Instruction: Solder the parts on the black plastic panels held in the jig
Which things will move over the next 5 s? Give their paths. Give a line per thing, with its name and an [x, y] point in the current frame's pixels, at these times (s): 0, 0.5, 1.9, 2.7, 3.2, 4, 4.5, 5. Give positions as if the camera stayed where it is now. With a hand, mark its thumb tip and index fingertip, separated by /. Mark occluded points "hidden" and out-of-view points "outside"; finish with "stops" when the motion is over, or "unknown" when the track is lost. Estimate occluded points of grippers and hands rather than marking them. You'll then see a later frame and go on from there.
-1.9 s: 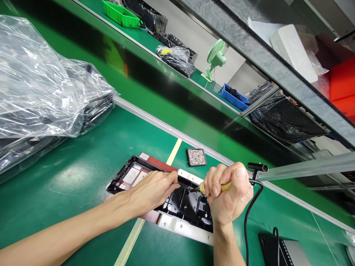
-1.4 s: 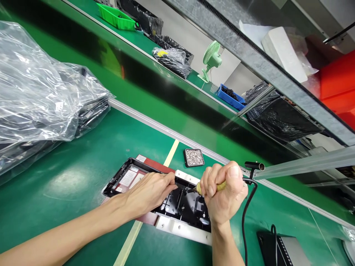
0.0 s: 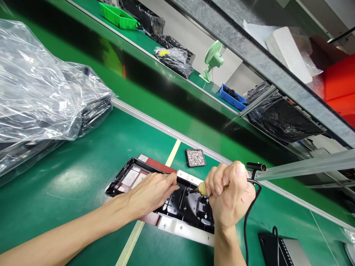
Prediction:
soldering iron with yellow handle: [219, 187] [219, 187] [219, 189] [219, 189] [219, 189] [276, 203] [337, 210] [276, 173]
right hand: [236, 163]/[226, 187] [237, 164]/[228, 189] [236, 165]/[228, 191] [236, 165]/[228, 191] [235, 165]/[227, 191] [323, 192]/[305, 217] outside [315, 175]/[293, 171]

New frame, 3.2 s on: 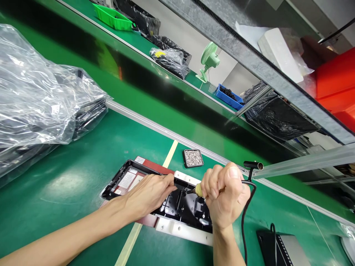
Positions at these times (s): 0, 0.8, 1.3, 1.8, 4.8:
soldering iron with yellow handle: [216, 188] [274, 200] outside [282, 172] [277, 175]
clear plastic bag: [32, 92] [32, 92] hidden hidden [200, 119]
right hand: [229, 164]/[222, 190] [313, 189]/[297, 213] outside [309, 171]/[288, 169] unknown

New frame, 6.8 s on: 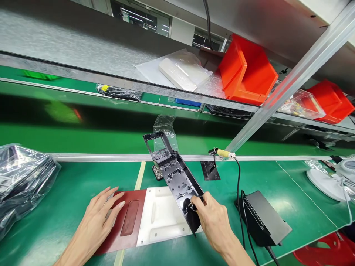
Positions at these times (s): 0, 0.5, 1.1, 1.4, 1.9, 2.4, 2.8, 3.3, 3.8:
black plastic panel: [176, 181] [177, 178] [174, 179] [170, 180] [166, 182] [167, 181] [166, 180] [174, 147] [175, 131]
left hand: [119, 206]/[124, 195] [118, 209]/[121, 198] [116, 210]/[120, 198] [117, 211]/[120, 199] [117, 210]/[119, 199] [117, 210]/[119, 199] [116, 209]/[120, 198] [115, 209]/[118, 198] [66, 246]/[72, 227]
right hand: [206, 208]/[193, 203] [200, 201]/[192, 199] [197, 202]/[189, 200] [196, 205]/[187, 204] [199, 207]/[188, 207] [199, 205]/[188, 205] [203, 206]/[188, 203] [182, 164]/[183, 162] [173, 144]/[178, 140]

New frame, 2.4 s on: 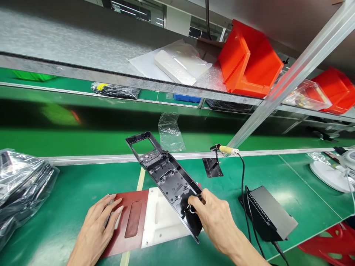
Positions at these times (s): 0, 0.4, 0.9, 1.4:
black plastic panel: [169, 181] [168, 179] [175, 145] [175, 129]
left hand: [120, 212]/[122, 200] [119, 211]/[122, 200] [118, 211]/[120, 199] [69, 252]/[74, 232]
right hand: [203, 204]/[192, 204] [207, 205]/[192, 202] [184, 163]/[185, 160] [174, 142]/[178, 138]

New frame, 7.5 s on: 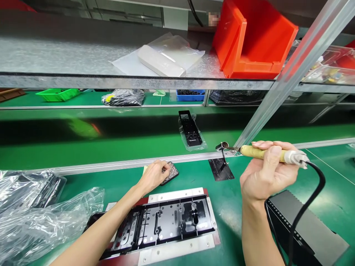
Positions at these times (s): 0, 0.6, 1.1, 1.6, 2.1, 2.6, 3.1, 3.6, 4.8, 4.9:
soldering iron with yellow handle: [263, 154] [275, 167] [266, 172] [225, 211] [186, 223] [181, 222] [178, 223] [182, 220] [180, 217] [179, 221]
black plastic panel: [153, 227] [145, 229] [145, 228] [144, 227] [143, 227] stops
left hand: [169, 169]/[169, 172] [179, 224]/[185, 225] [178, 227]/[186, 223] [170, 235]/[184, 226] [150, 231]/[158, 222] [150, 230]/[156, 222] [149, 231]/[155, 222] [150, 208]/[157, 202] [167, 175]/[169, 177] [172, 187]/[174, 188]
right hand: [275, 145]/[274, 148] [289, 158]/[289, 158] [276, 163]/[281, 165] [255, 190]/[243, 216] [193, 198]/[194, 222] [187, 200]/[189, 224] [184, 202]/[186, 226] [185, 199]/[187, 222] stops

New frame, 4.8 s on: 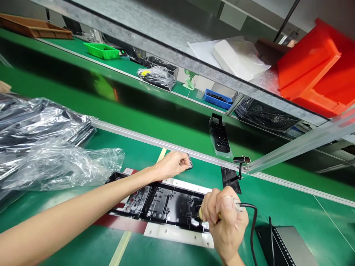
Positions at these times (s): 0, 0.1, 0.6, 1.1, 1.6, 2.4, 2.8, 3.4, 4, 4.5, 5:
black plastic panel: [161, 205] [161, 205] [161, 205] [165, 212] [156, 204] stops
left hand: [186, 165]/[186, 168] [189, 178]/[189, 180] [194, 202]/[193, 205] [192, 202]/[189, 204] [181, 197]/[190, 204] [181, 158]/[181, 161] [181, 157]/[180, 161] [184, 158]/[181, 162] [166, 183]/[163, 185] [165, 205]/[162, 209] unknown

